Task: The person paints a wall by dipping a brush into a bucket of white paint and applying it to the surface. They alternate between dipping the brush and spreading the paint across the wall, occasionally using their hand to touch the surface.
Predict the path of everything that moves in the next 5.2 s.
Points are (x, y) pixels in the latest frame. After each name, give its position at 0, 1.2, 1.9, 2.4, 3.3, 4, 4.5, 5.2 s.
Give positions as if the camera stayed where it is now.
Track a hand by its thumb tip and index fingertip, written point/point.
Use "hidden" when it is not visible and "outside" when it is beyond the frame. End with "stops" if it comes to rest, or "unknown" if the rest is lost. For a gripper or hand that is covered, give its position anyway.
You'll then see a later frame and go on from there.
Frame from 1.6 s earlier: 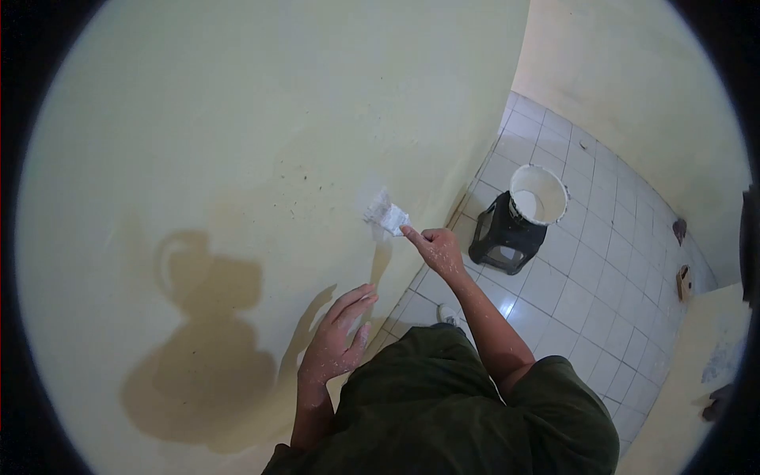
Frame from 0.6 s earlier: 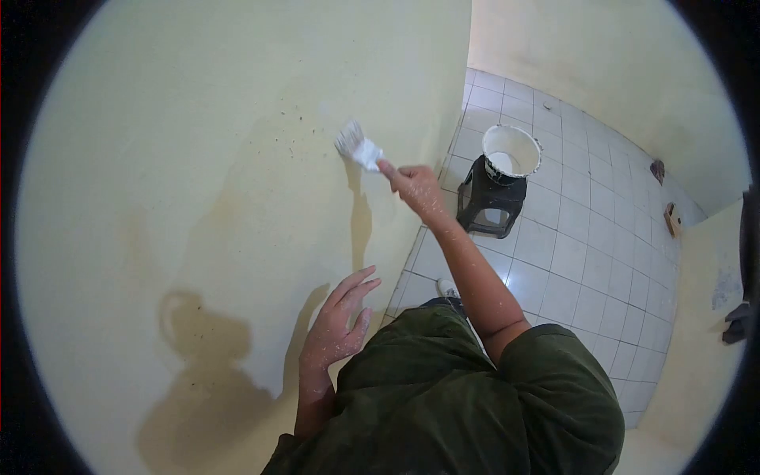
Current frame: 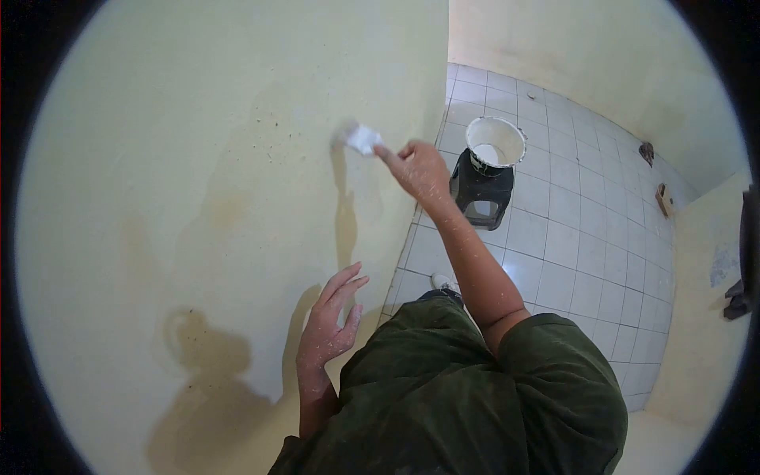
white paint brush: (361, 139) (354, 154) (361, 124) (391, 210) (393, 202) (332, 119) (385, 201) (355, 178)
left hand: (357, 307)/(365, 279) (382, 264)/(387, 236) (397, 229)/(399, 203) (410, 240)/(405, 213) (420, 225)/(416, 202) unknown
right hand: (376, 151)/(403, 167) (375, 167)/(395, 177) (389, 136)/(410, 146) (405, 213)/(418, 214) (407, 204)/(421, 202) (372, 123)/(385, 125) (404, 208)/(417, 207) (374, 191)/(384, 194)

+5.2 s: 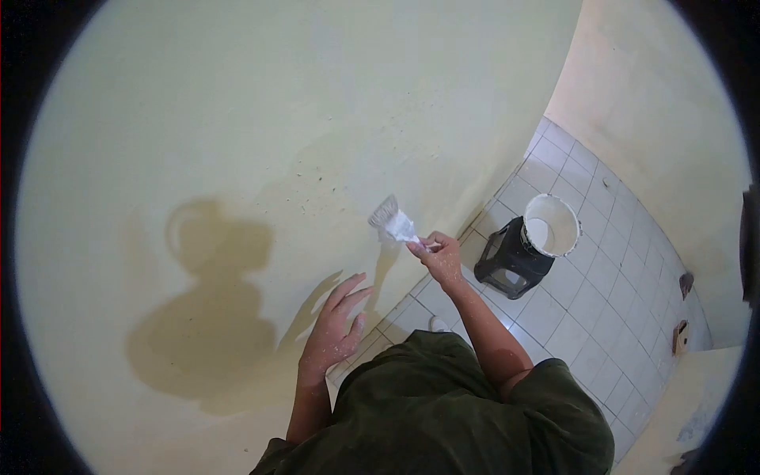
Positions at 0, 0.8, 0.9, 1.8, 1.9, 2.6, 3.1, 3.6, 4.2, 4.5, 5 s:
white paint brush: (397, 223) (397, 183) (388, 198) (381, 184) (378, 194) (421, 238) (409, 175) (437, 253) (422, 176) (430, 241) (446, 142)
left hand: (364, 317)/(370, 291) (369, 320)/(380, 298) (373, 322)/(381, 299) (379, 329)/(392, 307) (378, 329)/(390, 306) (395, 320)/(406, 298) (414, 307)/(424, 283) (416, 314)/(423, 289) (431, 314)/(437, 290) (427, 314)/(434, 292) (432, 307)/(439, 287)
right hand: (409, 244)/(417, 250) (421, 218)/(432, 231) (410, 223)/(420, 233) (409, 218)/(419, 226) (398, 224)/(411, 232) (429, 253)/(443, 260) (429, 200)/(436, 209) (441, 261)/(453, 269) (443, 195)/(452, 208) (440, 252)/(452, 258) (468, 170)/(476, 189)

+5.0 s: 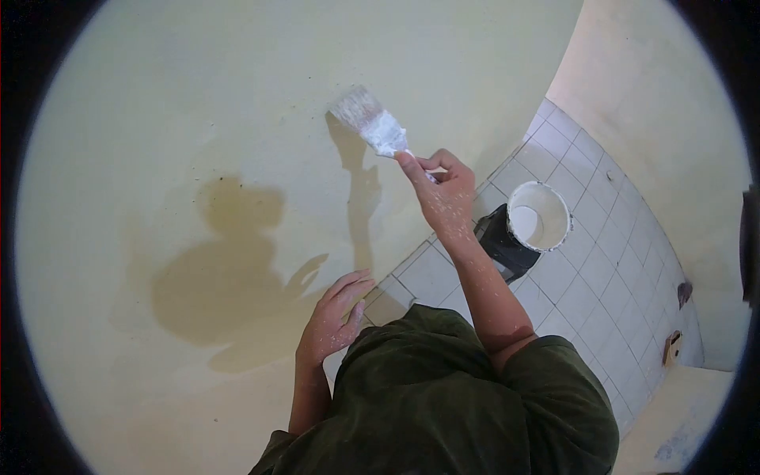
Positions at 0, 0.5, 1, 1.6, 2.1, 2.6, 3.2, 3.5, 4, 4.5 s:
white paint brush: (376, 127) (406, 232) (343, 164) (382, 229) (331, 195) (377, 244) (334, 204) (369, 251) (354, 225) (315, 204)
left hand: (362, 304)/(371, 283) (362, 314)/(372, 292) (363, 317)/(372, 296) (337, 321)/(342, 299) (282, 309)/(288, 287) (271, 321)/(281, 306) (276, 332)/(289, 323) (279, 341)/(290, 332) stops
right hand: (400, 158)/(415, 179) (411, 240)/(425, 247) (375, 188)/(391, 207) (390, 235)/(405, 240) (351, 209)/(374, 228) (384, 256)/(397, 264) (346, 225)/(364, 247) (376, 261)/(391, 275) (363, 239)/(380, 257) (327, 226)/(349, 250)

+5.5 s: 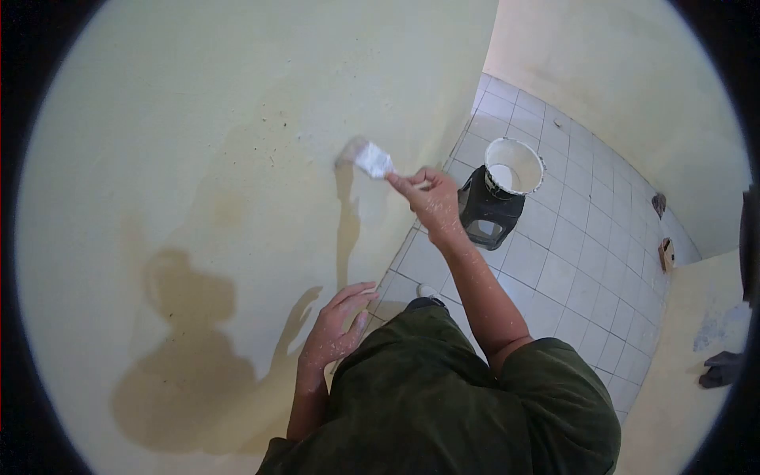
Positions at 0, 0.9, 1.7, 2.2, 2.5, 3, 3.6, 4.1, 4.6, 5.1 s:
white paint brush: (370, 159) (404, 216) (392, 191) (400, 153) (401, 75) (404, 199) (387, 166) (380, 142) (394, 220) (378, 166)
left hand: (363, 315)/(375, 297) (384, 265)/(391, 245) (414, 245)/(415, 223) (422, 249)/(424, 227) (432, 240)/(434, 218) (425, 254)/(427, 233) (426, 266)/(430, 242) (426, 269)/(430, 246) (410, 283)/(414, 262) (408, 286)/(415, 264)
right hand: (390, 177)/(408, 192) (410, 222)/(425, 229) (409, 200)/(420, 201) (416, 158)/(429, 169) (430, 93)/(443, 114) (417, 203)/(432, 208) (410, 169)/(425, 180) (414, 154)/(428, 165) (406, 226)/(418, 231) (401, 177)/(413, 189)

